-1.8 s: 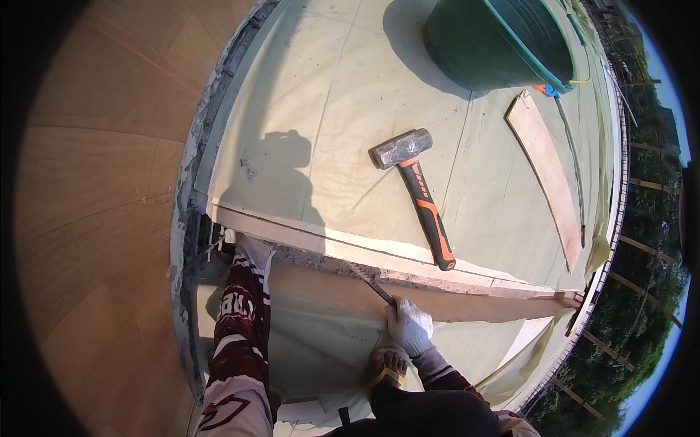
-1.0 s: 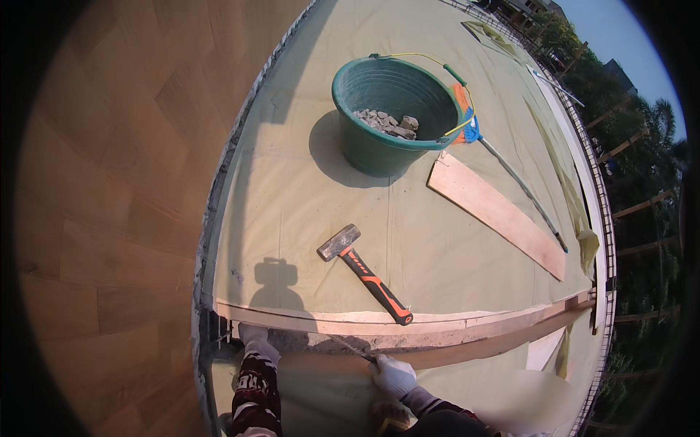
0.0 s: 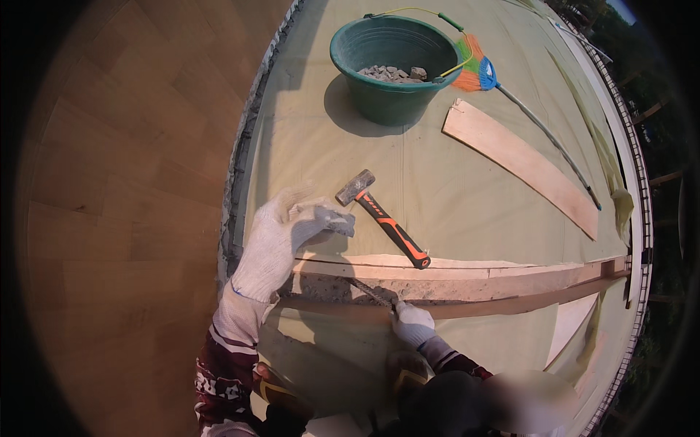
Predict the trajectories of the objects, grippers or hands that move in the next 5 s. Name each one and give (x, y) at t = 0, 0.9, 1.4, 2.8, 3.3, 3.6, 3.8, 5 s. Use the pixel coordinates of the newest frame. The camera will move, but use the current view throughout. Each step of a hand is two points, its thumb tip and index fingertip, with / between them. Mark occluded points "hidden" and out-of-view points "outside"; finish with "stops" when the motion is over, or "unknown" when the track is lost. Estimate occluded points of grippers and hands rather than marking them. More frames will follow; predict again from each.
metal chisel: (375, 295) (293, 278) (304, 278) (300, 269) (289, 266) (289, 270) (292, 285) (298, 290)
left hand: (321, 216)/(319, 206) (262, 394)/(254, 395) (278, 372)/(262, 370) (256, 373)/(253, 375) (255, 374)/(250, 378) (256, 377)/(252, 380) (274, 380)/(250, 378) (269, 376)/(250, 379)
right hand: (393, 313)/(400, 310) (313, 284)/(319, 280) (317, 288)/(324, 286) (306, 283)/(314, 276) (298, 276)/(307, 271) (307, 282)/(311, 275) (312, 292)/(318, 287) (323, 294)/(328, 290)

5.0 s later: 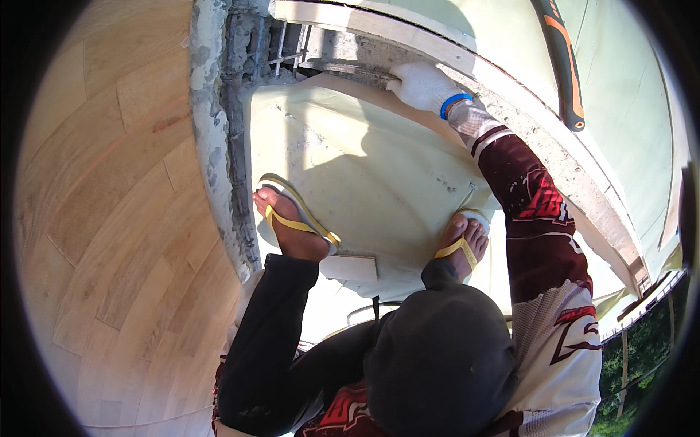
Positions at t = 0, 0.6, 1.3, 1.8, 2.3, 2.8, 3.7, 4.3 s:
metal chisel: (355, 70) (314, 75) (320, 67) (328, 69) (320, 72) (319, 66) (343, 78) (315, 71)
left hand: (284, 196)/(260, 192) (268, 195)/(262, 192) stops
right hand: (392, 84)/(399, 81) (340, 84)/(349, 79) (348, 76)/(361, 73) (359, 77)/(369, 72) (350, 81)/(364, 76) (351, 70)/(358, 67) (382, 84)/(391, 80) (336, 88)/(348, 88)

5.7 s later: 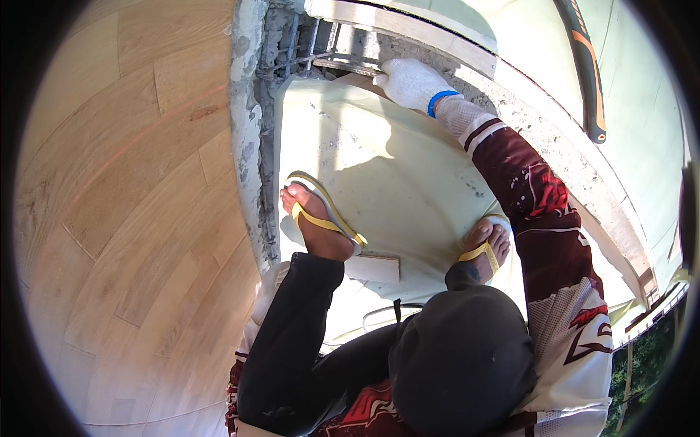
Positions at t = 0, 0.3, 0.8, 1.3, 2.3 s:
metal chisel: (351, 68) (371, 73) (361, 72) (350, 70) (341, 70)
left hand: (302, 187)/(286, 180) (292, 192)/(289, 189) (292, 191)/(286, 187) (298, 189)/(289, 185) (299, 188)/(305, 185)
right hand: (375, 81)/(385, 81) (411, 92)/(420, 94) (398, 86)/(406, 86) (379, 84)/(387, 82) (369, 79)/(372, 82)

